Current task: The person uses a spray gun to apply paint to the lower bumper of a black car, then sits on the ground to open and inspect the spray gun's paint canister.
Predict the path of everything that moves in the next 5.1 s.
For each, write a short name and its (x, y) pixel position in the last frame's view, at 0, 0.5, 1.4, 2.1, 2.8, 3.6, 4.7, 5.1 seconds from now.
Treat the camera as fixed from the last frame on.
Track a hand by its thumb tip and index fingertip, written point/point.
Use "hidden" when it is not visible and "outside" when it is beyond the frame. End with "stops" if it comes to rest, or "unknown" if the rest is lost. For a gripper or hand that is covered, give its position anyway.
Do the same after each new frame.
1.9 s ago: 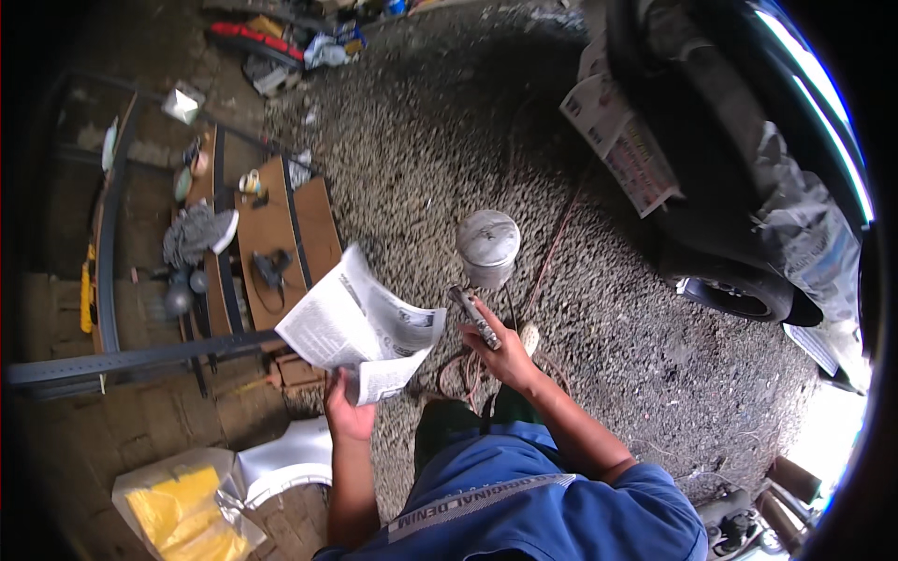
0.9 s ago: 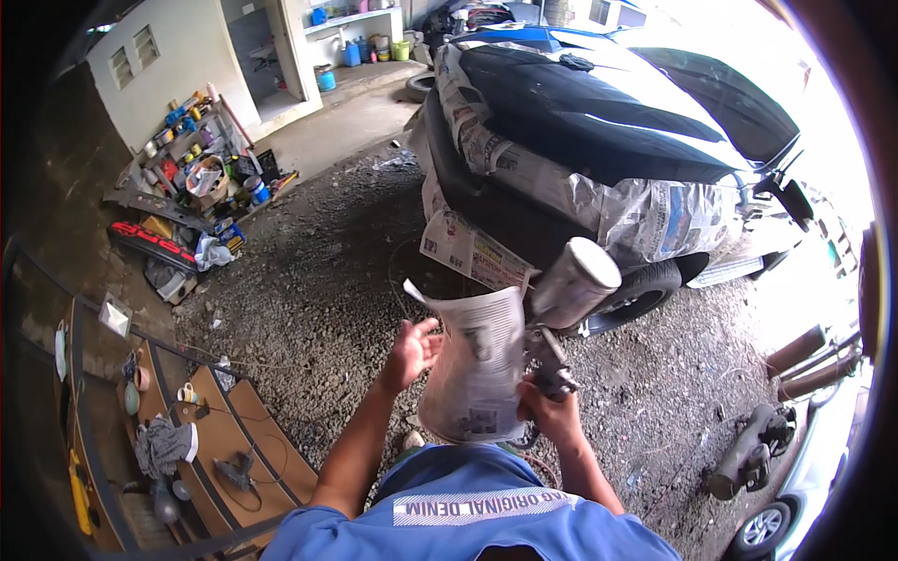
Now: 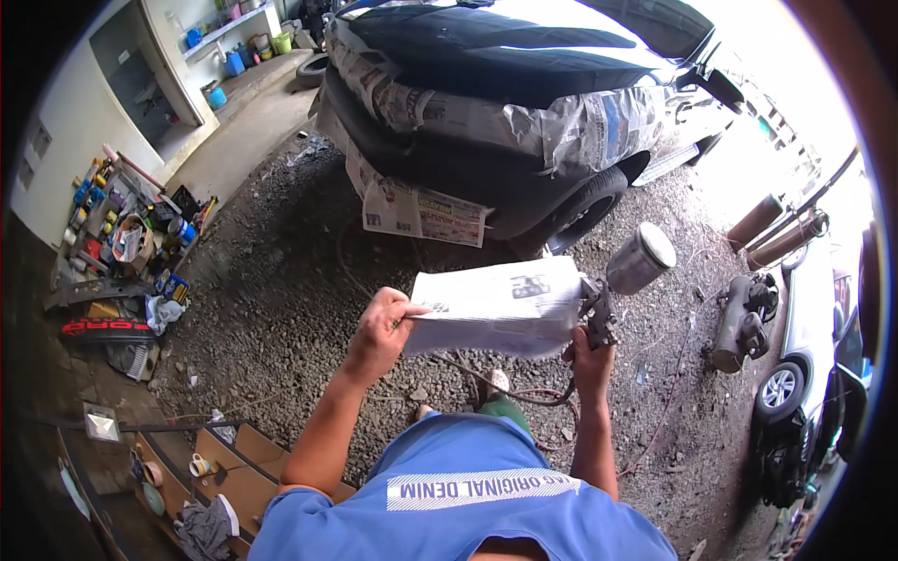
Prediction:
metal spray gun with paint cup: (622, 280) (536, 299) (664, 308) (583, 284) (579, 252) (582, 235) (604, 223) (607, 217)
folded newspaper sheet: (494, 309) (483, 399) (467, 278) (483, 237) stops
red air hose: (530, 397) (584, 409) (594, 358) (539, 287) (534, 279) (570, 293) (584, 279) (587, 275)
left hand: (408, 321)/(419, 308) (496, 370)/(492, 363) (457, 261)/(455, 258) (464, 217)/(462, 221) stops
right hand: (577, 331)/(575, 327) (497, 385)/(525, 328) (640, 349)/(656, 324) (567, 309)/(573, 295) (557, 272)/(562, 265) (567, 255)/(570, 257) (588, 244)/(596, 244) (597, 237)/(601, 240)

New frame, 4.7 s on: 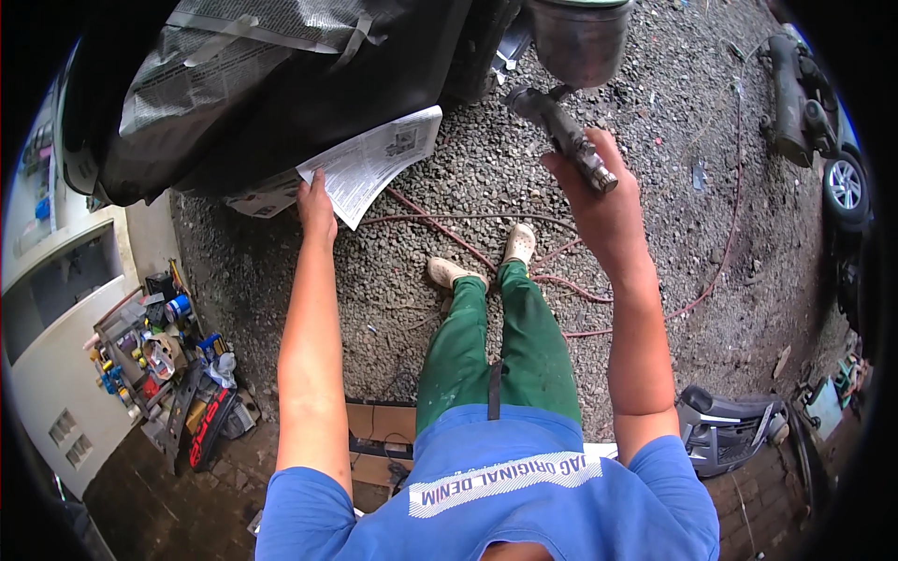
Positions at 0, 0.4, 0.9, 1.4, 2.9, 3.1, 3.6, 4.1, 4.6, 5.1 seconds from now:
metal spray gun with paint cup: (568, 81) (572, 66) (556, 75) (632, 35) (400, 183) (432, 185) (345, 208) (495, 172) (357, 183) (345, 174)
folded newspaper sheet: (370, 161) (370, 162) (369, 162) (370, 160) (369, 165) (383, 162) (353, 175) (381, 162) (370, 169) (374, 166)
red air hose: (554, 278) (559, 271) (564, 273) (572, 265) (483, 302) (480, 301) (452, 303) (507, 295) (434, 307) (409, 318)
left hand: (318, 169)/(321, 164) (318, 169)/(321, 164) (318, 169)/(320, 165) (319, 167)/(322, 164) (322, 169)/(327, 161) (328, 166)/(335, 160) stops
right hand: (546, 164)/(568, 144) (562, 140)/(578, 134) (550, 161)/(566, 149) (605, 83)/(616, 80) (374, 287)/(388, 249) (393, 279)/(408, 247) (337, 295)/(350, 267) (437, 252)/(460, 237) (342, 284)/(356, 258) (329, 278)/(344, 254)

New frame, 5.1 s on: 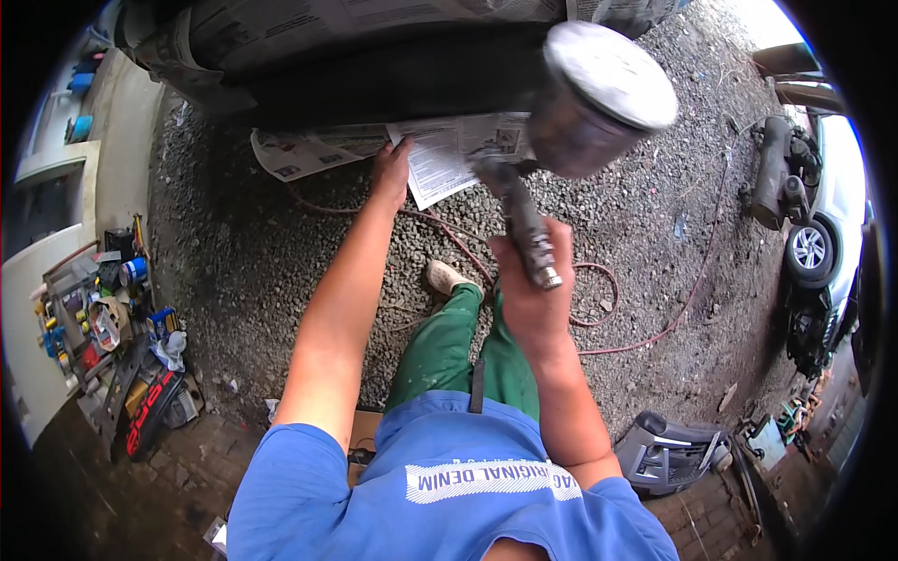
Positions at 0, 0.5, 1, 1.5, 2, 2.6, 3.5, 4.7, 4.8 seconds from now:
metal spray gun with paint cup: (558, 147) (660, 149) (399, 73) (568, 113) (569, 207) (525, 199) (486, 177) (418, 148) (345, 144)
folded newspaper sheet: (452, 151) (468, 151) (508, 137) (466, 150) (472, 167) (461, 145) (444, 148) (467, 159) (471, 152)
red air hose: (595, 290) (542, 306) (517, 301) (504, 321) (584, 303) (542, 300) (503, 295) (463, 294) (441, 295)
left hand: (410, 137)/(415, 135) (410, 136)/(417, 133) (418, 138)/(423, 139) (416, 135)/(423, 136) (415, 157)/(421, 154) (399, 139)/(407, 135) (407, 133)/(413, 130) (408, 136)/(418, 133) (405, 136)/(409, 129)
right hand: (491, 242)/(522, 220) (575, 222)/(598, 215) (359, 190)/(395, 158) (499, 208)/(525, 193) (510, 279)/(537, 234) (468, 266)/(492, 228) (432, 245)/(454, 224) (367, 240)/(390, 217) (318, 236)/(339, 208)

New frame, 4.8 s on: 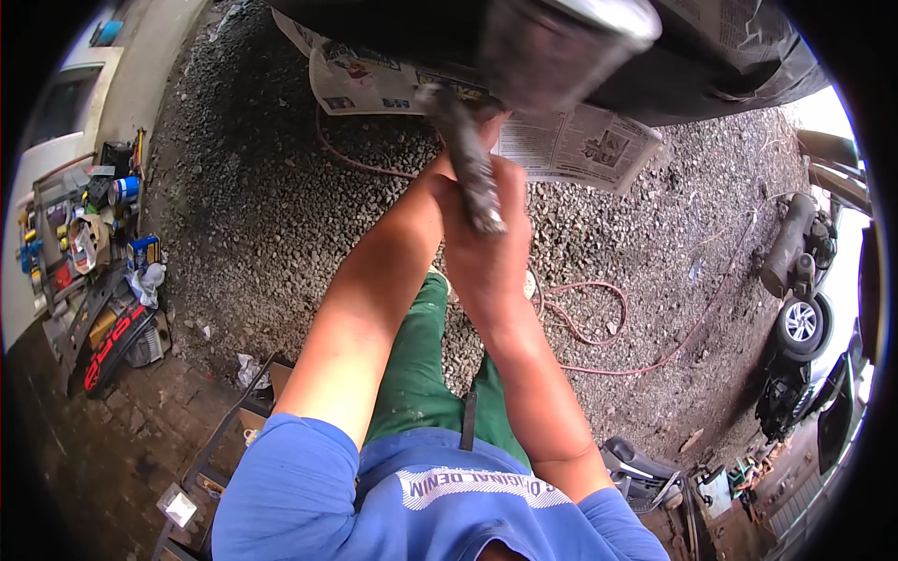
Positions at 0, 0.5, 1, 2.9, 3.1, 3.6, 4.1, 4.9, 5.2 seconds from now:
metal spray gun with paint cup: (516, 81) (769, 229) outside (668, 211) (677, 217) (644, 216) (644, 218) (686, 207) (795, 214)
folded newspaper sheet: (575, 147) (572, 141) (615, 149) (585, 143) (582, 151) (584, 151) (586, 147) (589, 154) (592, 156)
red air hose: (586, 309) (589, 317) (578, 307) (636, 309) (635, 308) (622, 306) (627, 307) (653, 310) (675, 312)
left hand: (511, 104)/(513, 99) (515, 104)/(521, 105) (525, 104)/(530, 110) (605, 119)/(589, 111) (607, 114)/(591, 105) (609, 111)/(593, 112) (611, 110)/(600, 107) (618, 114)/(603, 109) (620, 116)/(606, 111)
right hand: (429, 185)/(473, 158) (662, 260)/(686, 260) (412, 106)/(484, 88) (647, 246)/(668, 224) (656, 251)/(671, 231) (650, 242)/(657, 229) (654, 255)/(660, 237) (678, 258)/(689, 243) (757, 235)/(768, 231)

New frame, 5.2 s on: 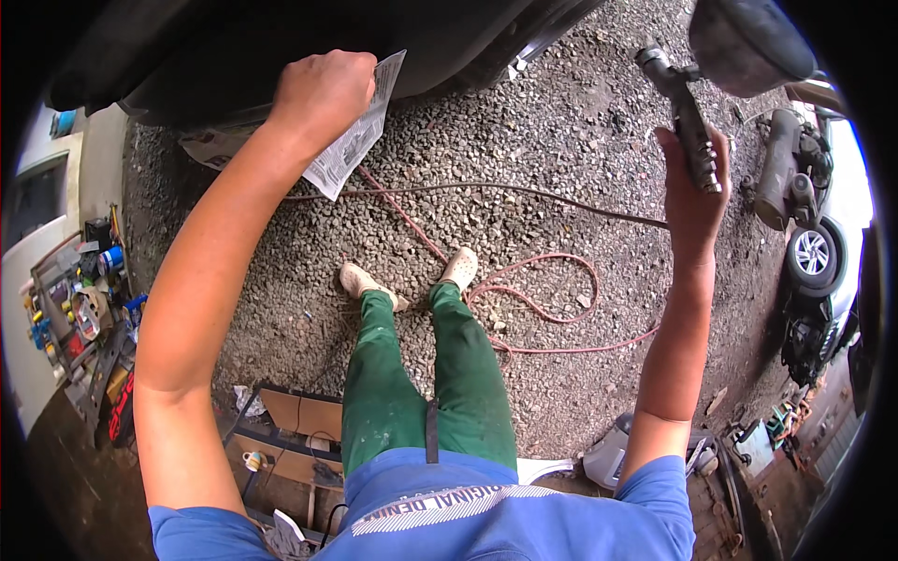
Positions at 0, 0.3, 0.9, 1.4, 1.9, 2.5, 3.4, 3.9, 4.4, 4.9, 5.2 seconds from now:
metal spray gun with paint cup: (713, 79) (625, 92) (520, 285) (407, 293) (226, 244) (164, 186) (120, 194) (104, 204) (61, 194) (64, 169) (73, 156)
folded newspaper sheet: (354, 135) (352, 137) (342, 261) (287, 404) (230, 400) (168, 343) (136, 295) (136, 294) (140, 295) (140, 296) (127, 285)
red air hose: (536, 285) (533, 288) (501, 324) (320, 275) (234, 295) (204, 366) (162, 385) (149, 387) (110, 374) (105, 354) (95, 330)
left hand: (367, 75)/(355, 79) (364, 76)/(353, 78) (315, 266)/(315, 266) (272, 421)/(275, 422) (219, 412)/(224, 410) (154, 353)/(158, 351) (121, 300)/(125, 295) (122, 302)/(125, 297) (127, 301)/(130, 297) (129, 297)/(132, 293) (115, 287)/(119, 284)
right hand: (656, 136)/(677, 123) (601, 165)/(613, 143) (539, 332)/(527, 300) (426, 356)/(420, 323) (231, 298)/(249, 266) (165, 234)/(175, 231) (120, 249)/(140, 243) (115, 250)/(128, 251) (76, 239)/(94, 240) (81, 207)/(91, 205) (81, 189)/(99, 187)

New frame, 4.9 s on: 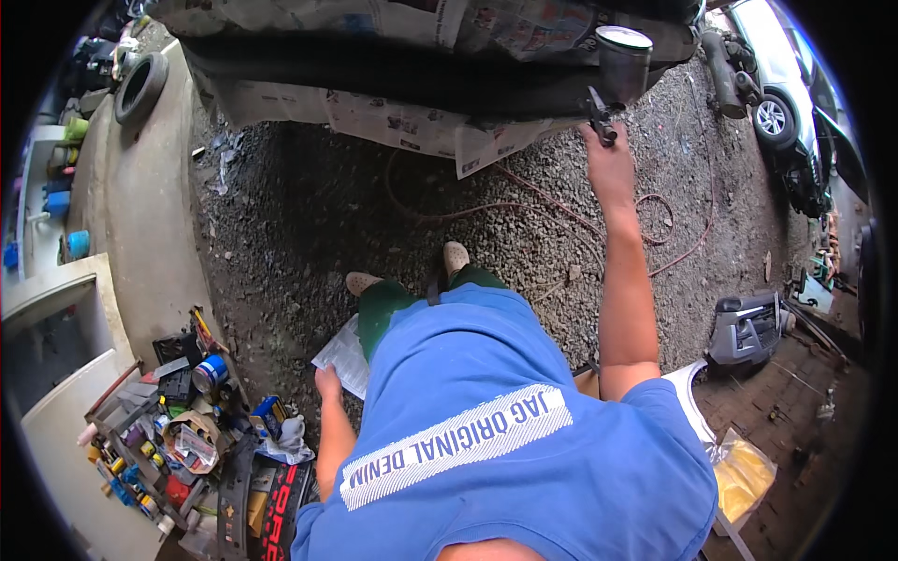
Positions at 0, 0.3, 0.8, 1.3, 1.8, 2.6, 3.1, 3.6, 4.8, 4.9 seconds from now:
metal spray gun with paint cup: (615, 84) (548, 78) (573, 129) (536, 142) (593, 146) (513, 164) (438, 138) (295, 101) (463, 137) (427, 120)
folded newspaper sheet: (344, 356) (314, 354) (282, 359) (291, 360) (318, 385) (330, 366) (309, 367) (285, 369) (193, 299) (187, 292)
red air hose: (651, 227) (611, 232) (582, 223) (597, 234) (616, 237) (573, 219) (505, 205) (378, 204) (365, 263) (344, 259)
left hand: (328, 364)/(326, 360) (296, 362)/(295, 359) (261, 365)/(261, 361) (272, 366)/(271, 362) (302, 395)/(301, 390) (336, 398)/(331, 393) (307, 400)/(304, 395) (280, 397)/(278, 393) (179, 314)/(179, 315) (173, 308)/(173, 309)
right hand: (584, 122)/(601, 123) (510, 119)/(525, 126) (529, 154)/(534, 165) (511, 178)/(521, 179) (550, 176)/(571, 170) (479, 193)/(489, 189) (403, 166)/(420, 165) (276, 138)/(294, 131) (423, 151)/(419, 172) (392, 139)/(392, 161)

